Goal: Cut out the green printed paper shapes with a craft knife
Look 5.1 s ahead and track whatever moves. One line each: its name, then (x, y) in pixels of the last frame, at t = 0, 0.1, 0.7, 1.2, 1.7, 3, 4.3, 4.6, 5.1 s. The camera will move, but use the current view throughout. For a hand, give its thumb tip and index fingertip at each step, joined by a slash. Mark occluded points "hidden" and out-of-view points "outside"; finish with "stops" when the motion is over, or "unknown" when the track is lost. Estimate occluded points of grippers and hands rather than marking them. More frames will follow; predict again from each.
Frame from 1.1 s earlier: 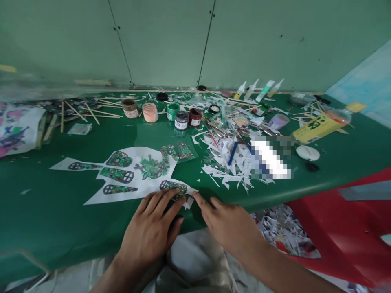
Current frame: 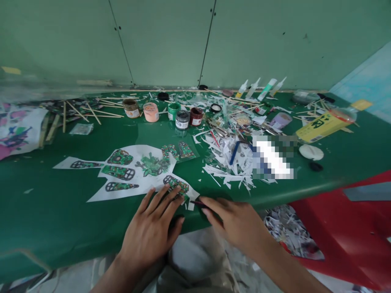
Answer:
red craft knife: (199, 203) (203, 198) (199, 189) (193, 195) (189, 195) (197, 188) (188, 196) (190, 201) (193, 210)
small green printed paper piece: (179, 188) (179, 188) (180, 189) (183, 195) (182, 194) (182, 196) (180, 190) stops
left hand: (180, 214)/(184, 199) (180, 215)/(185, 200) (180, 214)/(186, 202) (189, 217)/(187, 196) (186, 217)/(186, 196) (171, 203)/(185, 200) (169, 202)/(185, 199) stops
right hand: (207, 209)/(199, 200) (210, 203)/(205, 199) (206, 191)/(206, 193) (203, 199)/(190, 186) (202, 200)/(187, 186) (212, 193)/(197, 185) (205, 204)/(188, 193) (213, 216)/(190, 196) (200, 213)/(190, 196)

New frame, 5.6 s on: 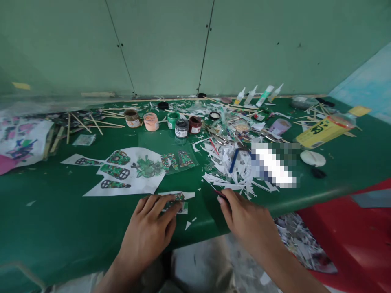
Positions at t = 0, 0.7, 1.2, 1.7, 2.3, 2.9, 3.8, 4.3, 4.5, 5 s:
red craft knife: (219, 193) (196, 201) (195, 202) (198, 205) (194, 204) (194, 204) (197, 206) (215, 189) stops
small green printed paper piece: (176, 202) (183, 205) (184, 204) (184, 205) (178, 202) (178, 201) (175, 200) (169, 197) (169, 197) (170, 201)
left hand: (173, 211)/(183, 205) (184, 217)/(190, 207) (183, 216)/(190, 206) (181, 216)/(189, 208) (162, 210)/(184, 205) (161, 210)/(183, 204) (161, 206)/(179, 201) (159, 202)/(171, 195) (160, 203)/(172, 195) (159, 204)/(169, 203)
right hand: (221, 201)/(218, 199) (205, 207)/(197, 202) (205, 207)/(197, 202) (212, 212)/(199, 201) (203, 207)/(195, 204) (204, 208)/(196, 204) (209, 208)/(198, 197) (186, 283)/(179, 270) (251, 248)/(243, 249) (180, 240)/(176, 212)

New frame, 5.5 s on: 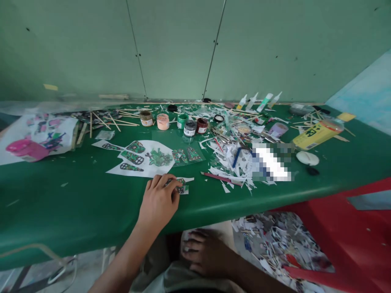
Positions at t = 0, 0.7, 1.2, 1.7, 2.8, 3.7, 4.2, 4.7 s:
red craft knife: (219, 178) (219, 178) (219, 178) (219, 178) (193, 186) (191, 185) (190, 188) (194, 189)
small green printed paper piece: (180, 185) (179, 186) (180, 186) (180, 187) (186, 190) stops
left hand: (173, 189)/(180, 188) (171, 191)/(181, 189) (173, 191)/(182, 189) (174, 192)/(181, 190) (180, 198)/(190, 189) stops

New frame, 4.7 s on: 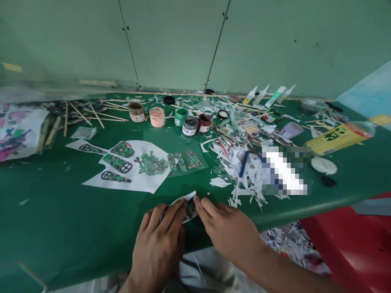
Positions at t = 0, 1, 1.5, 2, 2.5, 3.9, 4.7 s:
red craft knife: (193, 204) (178, 201) hidden hidden hidden (192, 193) (178, 203)
small green printed paper piece: (184, 209) (174, 207) (174, 211) (175, 212) (176, 211) (176, 214) (172, 215)
left hand: (178, 219)/(188, 206) (168, 229)/(185, 217) (168, 228)/(179, 211) (171, 228)/(181, 210) (171, 227)/(182, 209) (177, 231)/(183, 229) (170, 229)/(179, 211)
right hand: (212, 217)/(195, 198) (183, 202)/(173, 195) (188, 206)/(175, 193) (199, 213)/(179, 196) (204, 218)/(185, 198) (196, 198)/(189, 192) (188, 209)/(177, 196)

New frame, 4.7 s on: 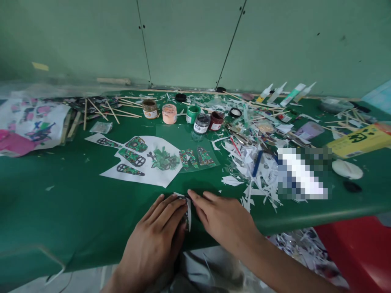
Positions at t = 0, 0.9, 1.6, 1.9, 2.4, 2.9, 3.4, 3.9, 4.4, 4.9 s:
red craft knife: (189, 198) hidden hidden hidden (212, 181) (190, 200) (194, 200) (199, 201) (203, 202) (198, 191)
small green printed paper piece: (184, 209) (185, 210) (185, 212) (189, 216) (180, 210) (179, 210) (179, 212) (182, 215) (182, 212) (181, 208)
left hand: (182, 222)/(191, 206) (178, 222)/(190, 207) (179, 227)/(193, 207) (181, 224)/(190, 208) (165, 217)/(185, 214) (168, 217)/(184, 213) (165, 216)/(188, 206) (169, 221)/(189, 206) (169, 217)/(189, 211) (165, 228)/(183, 214)
right hand: (199, 205)/(188, 191) (207, 217)/(190, 194) (203, 222)/(191, 197) (209, 223)/(196, 202) (213, 187)/(207, 178) (201, 206)/(188, 195) (206, 214)/(189, 195) (211, 221)/(192, 197) (209, 208)/(197, 197) (199, 198)/(194, 188)

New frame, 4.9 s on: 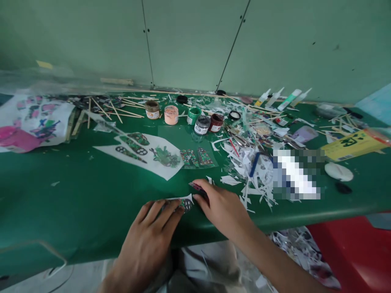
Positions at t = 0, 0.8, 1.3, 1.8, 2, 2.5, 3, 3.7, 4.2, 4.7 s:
red craft knife: (198, 189) (185, 200) (184, 199) hidden hidden hidden hidden (202, 188) (207, 189) (190, 195)
left hand: (167, 222)/(184, 210) (169, 225)/(184, 210) (168, 224)/(184, 211) (166, 223)/(183, 205) (167, 223)/(183, 207) (167, 224)/(184, 207) (166, 223)/(184, 208) (168, 222)/(188, 208) (175, 224)/(196, 212) (179, 226)/(196, 209)
right hand: (199, 195)/(194, 186) (194, 202)/(181, 193) (194, 202)/(181, 192) (202, 208)/(184, 193) (206, 210)/(186, 195) (210, 212)/(190, 195) (212, 217)/(192, 195) (201, 199)/(199, 186) (211, 192)/(203, 186) (199, 198)/(188, 188)

